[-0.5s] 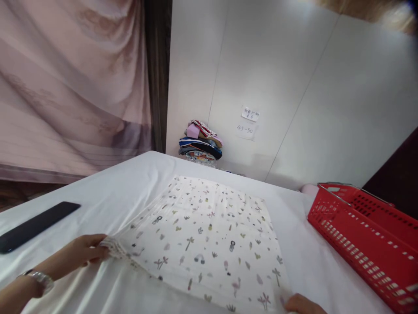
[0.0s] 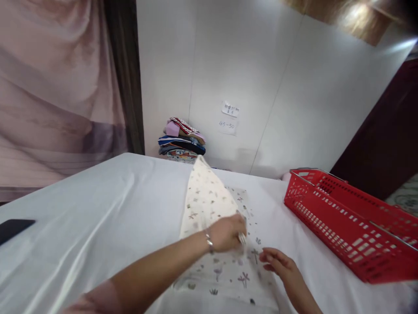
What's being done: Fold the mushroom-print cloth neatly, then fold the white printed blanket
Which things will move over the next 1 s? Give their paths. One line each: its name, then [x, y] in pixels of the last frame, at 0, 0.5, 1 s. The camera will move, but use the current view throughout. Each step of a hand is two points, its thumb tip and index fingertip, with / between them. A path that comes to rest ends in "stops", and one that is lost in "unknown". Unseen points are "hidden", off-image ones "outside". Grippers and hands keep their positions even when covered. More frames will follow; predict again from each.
white printed blanket: [216, 235] [223, 231] [226, 233]
left hand: [235, 240]/[244, 239] [260, 267]/[264, 270] [253, 262]/[260, 261]

